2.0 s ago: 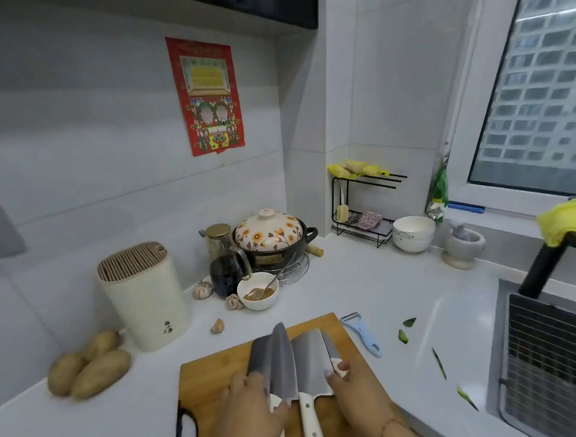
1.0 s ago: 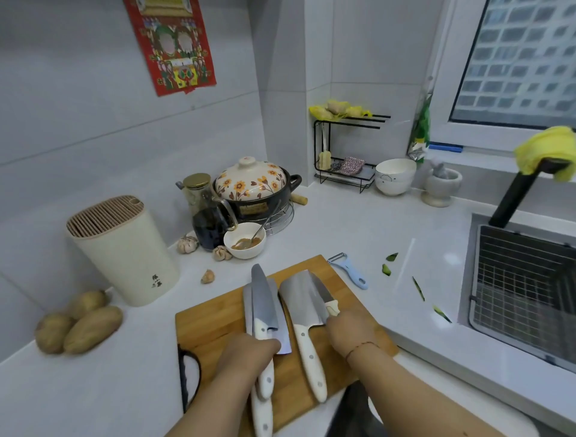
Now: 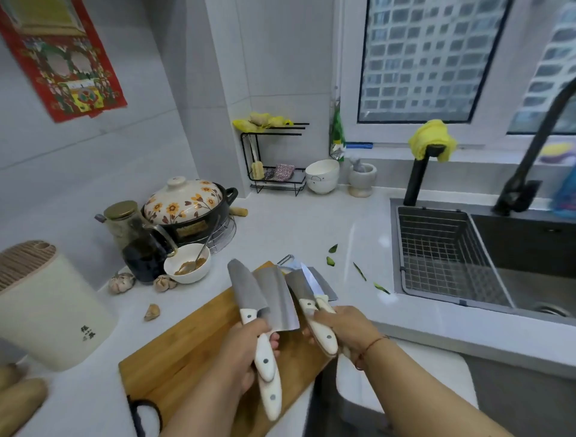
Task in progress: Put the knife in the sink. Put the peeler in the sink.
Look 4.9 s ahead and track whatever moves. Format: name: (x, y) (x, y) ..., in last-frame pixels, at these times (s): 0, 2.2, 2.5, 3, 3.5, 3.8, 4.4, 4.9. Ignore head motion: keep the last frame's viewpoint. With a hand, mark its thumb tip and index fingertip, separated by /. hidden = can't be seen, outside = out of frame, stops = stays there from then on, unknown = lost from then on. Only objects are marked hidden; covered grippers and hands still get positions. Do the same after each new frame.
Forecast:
pair of white-handled chef's knives: (263, 324) (530, 299) (521, 307) (511, 316) (522, 303) (513, 304) stops
white-handled cleaver and paring knife: (314, 305) outside outside outside outside outside stops
left hand: (269, 330)/(270, 327) (532, 307)/(537, 306) (526, 315)/(526, 316) (511, 321)/(499, 321) (511, 301)/(518, 297) (521, 274)/(530, 272) (484, 235)/(490, 238) (349, 246)/(355, 250)
right hand: (307, 313)/(311, 321) (557, 306)/(560, 318) unknown

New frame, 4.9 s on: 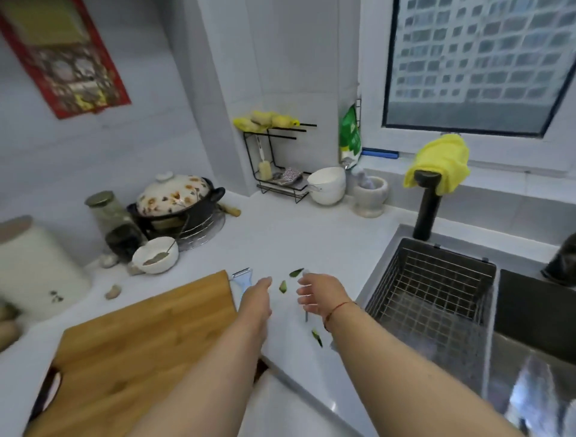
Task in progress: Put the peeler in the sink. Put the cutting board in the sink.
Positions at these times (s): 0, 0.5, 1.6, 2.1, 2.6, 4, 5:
light blue peeler: (243, 281) (249, 286) outside (543, 411) (488, 383) hidden hidden
wooden cutting board: (140, 365) (140, 365) (140, 365) (140, 365) (140, 365) (167, 341) (538, 364)
left hand: (271, 280)/(274, 287) (237, 259)/(254, 273) (523, 324)/(537, 345) (471, 293)/(490, 308) (235, 276)/(248, 282) (82, 309)/(86, 323) (419, 264)/(426, 286)
right hand: (302, 277)/(300, 285) (250, 278)/(245, 283) outside (532, 307)/(526, 303) (281, 277)/(279, 281) (236, 263)/(252, 274) outside

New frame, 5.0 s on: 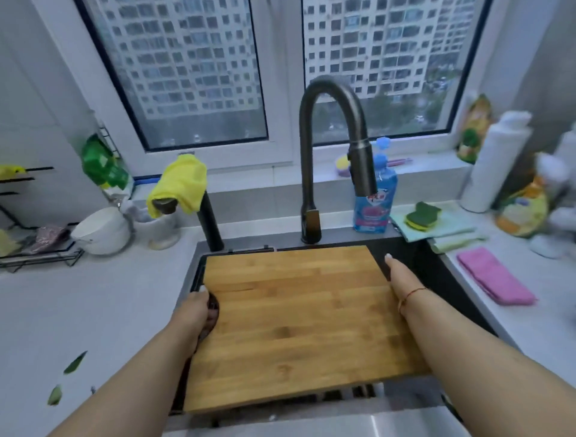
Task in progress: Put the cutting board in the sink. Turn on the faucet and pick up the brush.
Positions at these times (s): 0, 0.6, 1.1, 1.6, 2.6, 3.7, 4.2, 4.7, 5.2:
wooden cutting board: (301, 320) (332, 313) (308, 317) (313, 323) (337, 292) (344, 282) stops
light green toothbrush: (456, 242) (456, 242) (456, 242) (456, 242) (461, 239) (402, 254) (407, 250) (407, 251) (426, 183)
left hand: (202, 284)/(213, 302) (254, 272)/(258, 294) (250, 261)/(246, 278) (262, 272)/(254, 291) (286, 247)/(279, 245) (316, 211)/(314, 215) (315, 212)/(313, 215) (316, 213)/(314, 216) (350, 166)/(356, 151)
right hand: (383, 253)/(384, 272) (385, 282)/(384, 304) (364, 298)/(368, 317) (354, 314)/(359, 346) (429, 246)/(441, 242) (407, 248)/(403, 244) (415, 243)/(409, 240) (414, 245)/(408, 240) (437, 175)/(428, 176)

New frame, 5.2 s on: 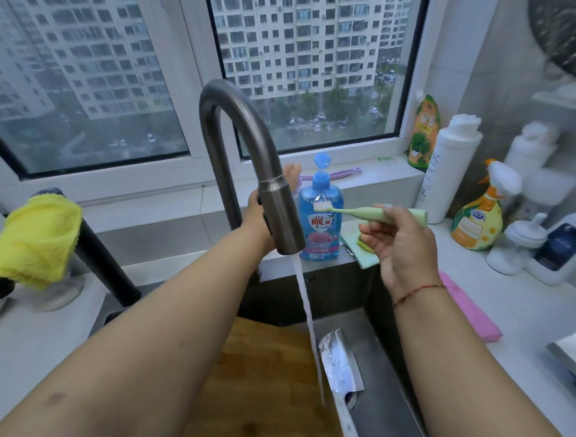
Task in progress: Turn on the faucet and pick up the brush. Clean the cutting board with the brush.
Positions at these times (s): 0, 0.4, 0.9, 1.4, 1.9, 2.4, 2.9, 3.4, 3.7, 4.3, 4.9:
wooden cutting board: (261, 387) (261, 387) (261, 387) (261, 387) (241, 416) (225, 425) (228, 421) (244, 410) (247, 410) (246, 408) (247, 403)
light green toothbrush: (371, 214) (362, 187) (365, 188) (367, 200) (343, 345) (254, 387) (235, 398) (266, 381) (258, 383) (290, 348) (313, 323)
left hand: (280, 193)/(287, 172) (298, 172)/(317, 146) (302, 171)/(318, 154) (292, 190)/(301, 160) (188, 322)/(179, 308) (180, 347)/(183, 374) (162, 353)/(167, 385) (149, 367)/(165, 392) (150, 366)/(171, 387) (148, 365)/(166, 392) (149, 366)/(165, 393)
right hand: (382, 208)/(372, 208) (370, 184)/(362, 185) (376, 188)/(367, 187) (384, 204)/(369, 195) (355, 350)/(340, 338) (256, 403)/(251, 356) (239, 409)/(236, 368) (269, 394)/(266, 356) (265, 400)/(260, 360) (294, 362)/(288, 327) (308, 327)/(313, 309)

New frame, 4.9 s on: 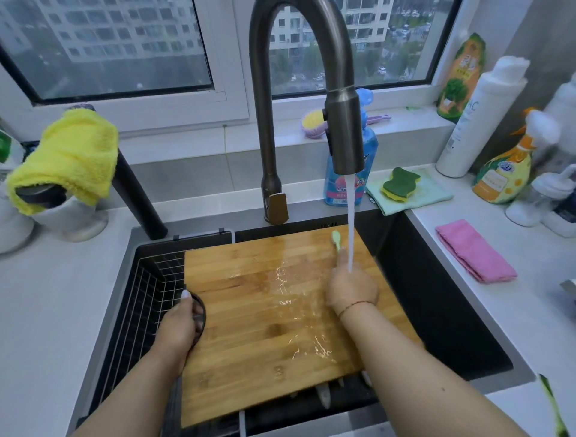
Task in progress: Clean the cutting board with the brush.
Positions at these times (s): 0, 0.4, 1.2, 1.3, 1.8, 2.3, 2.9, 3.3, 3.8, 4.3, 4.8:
light green toothbrush: (340, 259) (352, 249) (235, 288) (263, 270) (232, 264) (222, 309) (261, 325) (232, 362) (256, 378) (326, 308) (341, 302)
right hand: (337, 262)/(340, 248) (345, 260)/(353, 246) (245, 303)/(233, 272) (269, 286)/(262, 256) (235, 277)/(227, 248) (227, 321)/(215, 290) (278, 331)/(250, 304) (243, 372)/(217, 361) (252, 391)/(246, 370) (328, 316)/(309, 310) (347, 310)/(333, 289)

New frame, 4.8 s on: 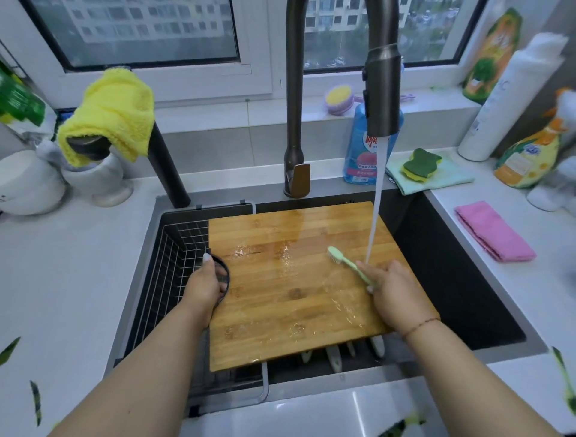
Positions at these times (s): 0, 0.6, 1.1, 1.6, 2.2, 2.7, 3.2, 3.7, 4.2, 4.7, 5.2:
wooden cutting board: (309, 281) (315, 278) (317, 276) (309, 283) (306, 285) (331, 264) (340, 249) (342, 225) (344, 235) (321, 277) (308, 278)
light green toothbrush: (359, 272) (274, 232) (253, 240) (345, 252) (395, 246) (428, 236) (447, 234) (449, 229) (459, 225) (428, 236) (405, 238)
left hand: (207, 251)/(229, 274) (206, 252)/(229, 274) (206, 254)/(229, 276) (206, 251)/(228, 275) (206, 248)/(227, 274) (227, 220)/(250, 242) (220, 197)/(256, 220) (208, 168)/(236, 176) (222, 219)/(226, 210) (212, 268)/(215, 265) (213, 264)/(212, 256)
right hand: (365, 279)/(352, 259) (283, 236)/(274, 218) (262, 245)/(251, 228) (348, 258)/(341, 240) (391, 246)/(394, 251) (421, 237)/(420, 242) (445, 223)/(435, 229) (447, 209)/(433, 209) (439, 214)/(440, 229) (407, 239)/(410, 245) (391, 253)/(399, 254)

